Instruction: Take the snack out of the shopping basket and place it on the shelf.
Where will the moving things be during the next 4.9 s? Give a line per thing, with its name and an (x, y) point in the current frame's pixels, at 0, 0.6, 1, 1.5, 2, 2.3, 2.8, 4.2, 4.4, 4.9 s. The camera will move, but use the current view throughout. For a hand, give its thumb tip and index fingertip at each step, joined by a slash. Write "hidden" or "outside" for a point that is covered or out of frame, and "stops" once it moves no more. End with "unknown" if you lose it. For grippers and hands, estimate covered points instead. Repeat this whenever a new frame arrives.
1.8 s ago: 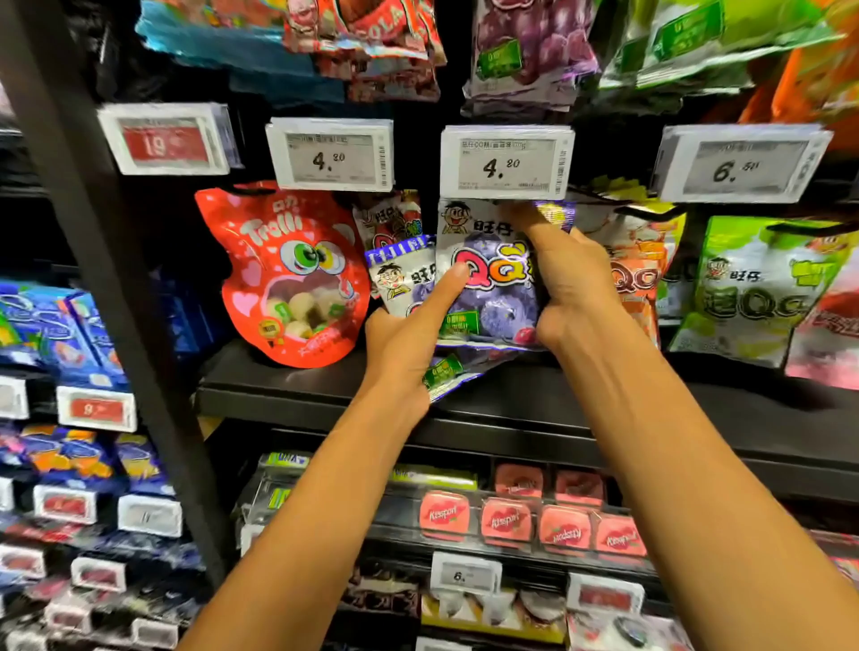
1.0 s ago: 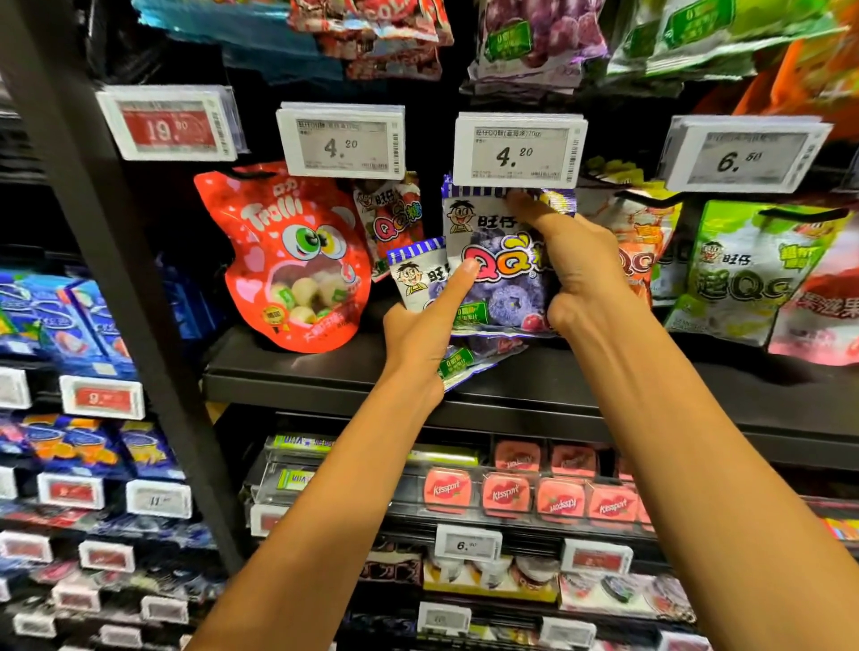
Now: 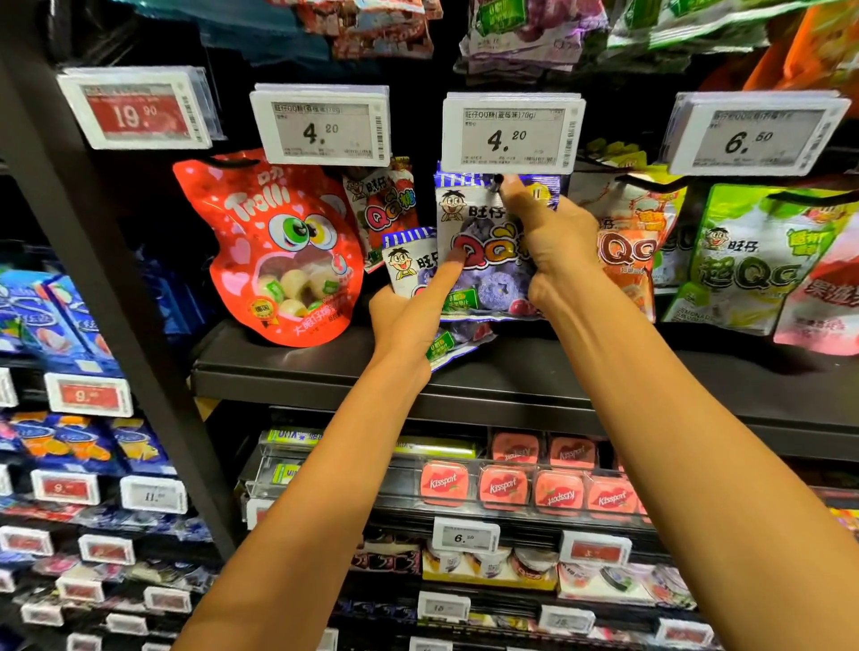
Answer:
purple blueberry QQ candy bag: (491, 246) (465, 189) (465, 189) hidden hidden hidden hidden hidden hidden hidden
purple blueberry QQ candy bag: (427, 289) (434, 302) (478, 264) (488, 254) (478, 246) (476, 244) (490, 245) stops
left hand: (461, 266)/(449, 264) (446, 270)/(437, 261) (492, 237)/(486, 240) (492, 232)/(489, 228) (490, 240)/(478, 237) (472, 266)/(457, 273) (464, 373)/(458, 365) outside outside outside
right hand: (494, 185)/(501, 196) (480, 218)/(496, 214) (492, 206)/(503, 176) (496, 186)/(517, 152) (505, 210)/(516, 181) (510, 221)/(519, 186) (595, 386)/(593, 368) outside outside outside

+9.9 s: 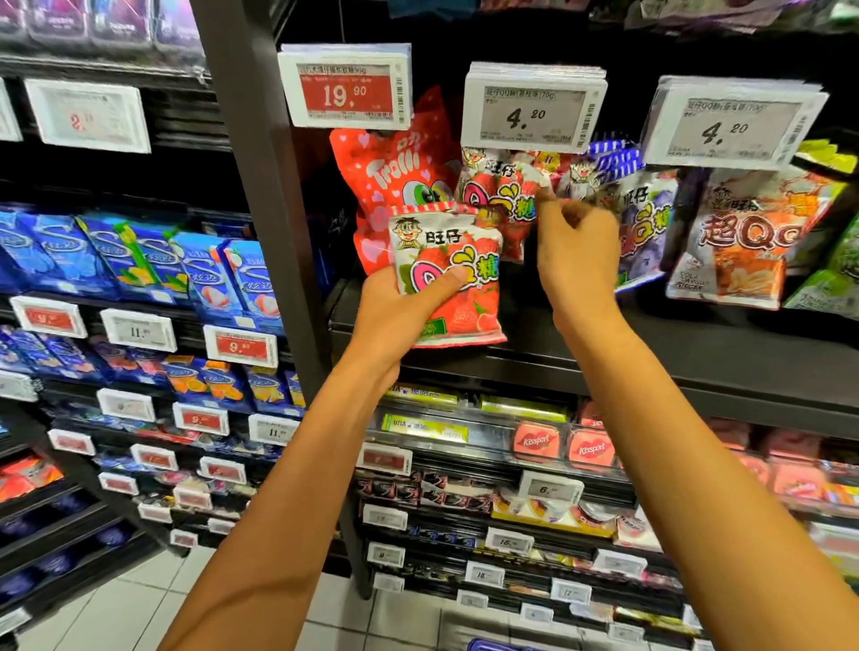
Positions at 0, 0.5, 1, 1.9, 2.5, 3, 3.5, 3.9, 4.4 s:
red QQ candy bag: (450, 275) (514, 231) (502, 224) (496, 218) stops
left hand: (463, 274)/(454, 260) (521, 208)/(525, 209) (501, 202)/(513, 203) (491, 204)/(483, 240) (485, 241)/(470, 245) (511, 318)/(512, 341) (627, 534)/(643, 558) outside outside
right hand: (543, 186)/(532, 234) (517, 181)/(525, 175) (521, 181)/(518, 158) (510, 161)/(519, 169) (527, 232)/(530, 235) (617, 354)/(609, 345) (713, 612)/(710, 632) outside outside

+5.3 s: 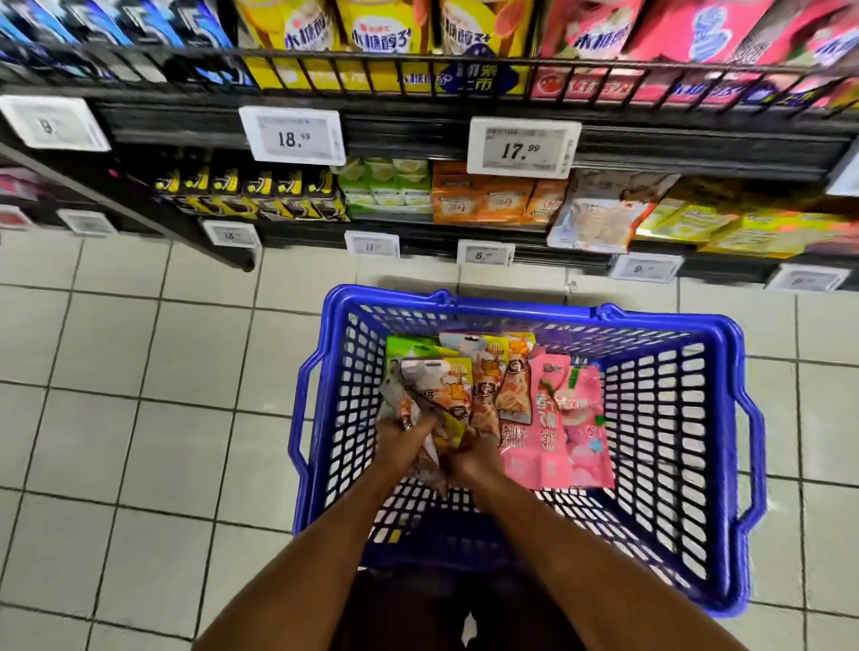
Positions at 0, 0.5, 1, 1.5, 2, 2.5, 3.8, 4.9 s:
orange cola QQ candy bag: (443, 393) (631, 350) hidden hidden hidden hidden hidden hidden
orange cola QQ candy bag: (409, 423) (395, 365) hidden hidden hidden hidden hidden hidden
left hand: (437, 420)/(424, 417) (407, 312)/(409, 312) unknown
right hand: (455, 448)/(448, 450) (651, 328)/(609, 305) unknown

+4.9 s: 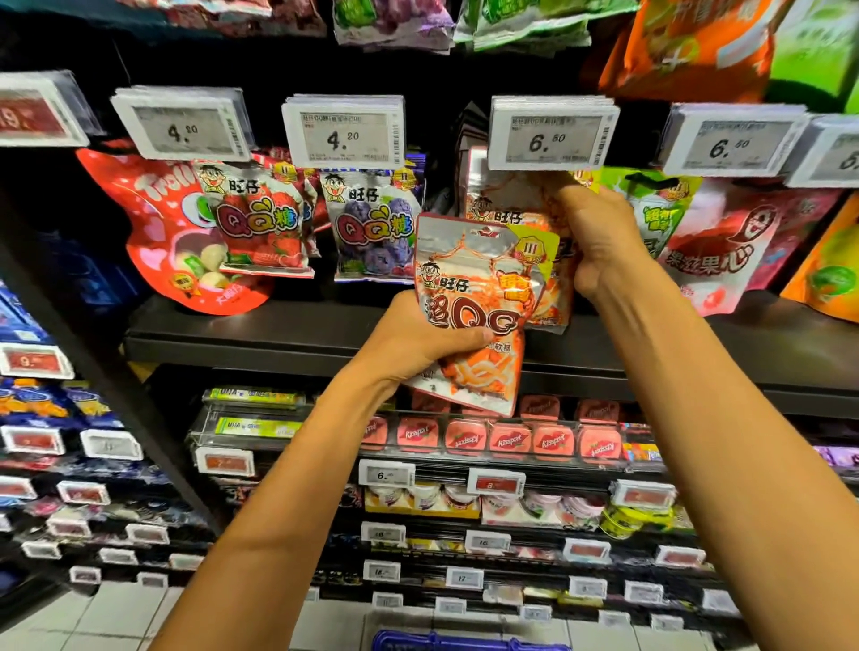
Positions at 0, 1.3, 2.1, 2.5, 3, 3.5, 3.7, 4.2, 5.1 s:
orange cola QQ candy bag: (476, 311) (504, 261) (513, 248) (511, 246) (504, 237) (507, 237) (507, 237) hidden hidden
left hand: (488, 339)/(477, 307) (527, 289)/(509, 259) (530, 276)/(511, 249) (530, 270)/(510, 244) (505, 277)/(467, 269) (485, 306)/(441, 296) (480, 336)/(454, 309) (473, 639)/(477, 633) outside
right hand: (532, 192)/(537, 181) (565, 200)/(554, 216) (527, 213)/(529, 200) (537, 211)/(533, 190) (519, 183)/(527, 199) (546, 241)/(564, 248) (565, 308)/(568, 309) (538, 608)/(540, 613) outside

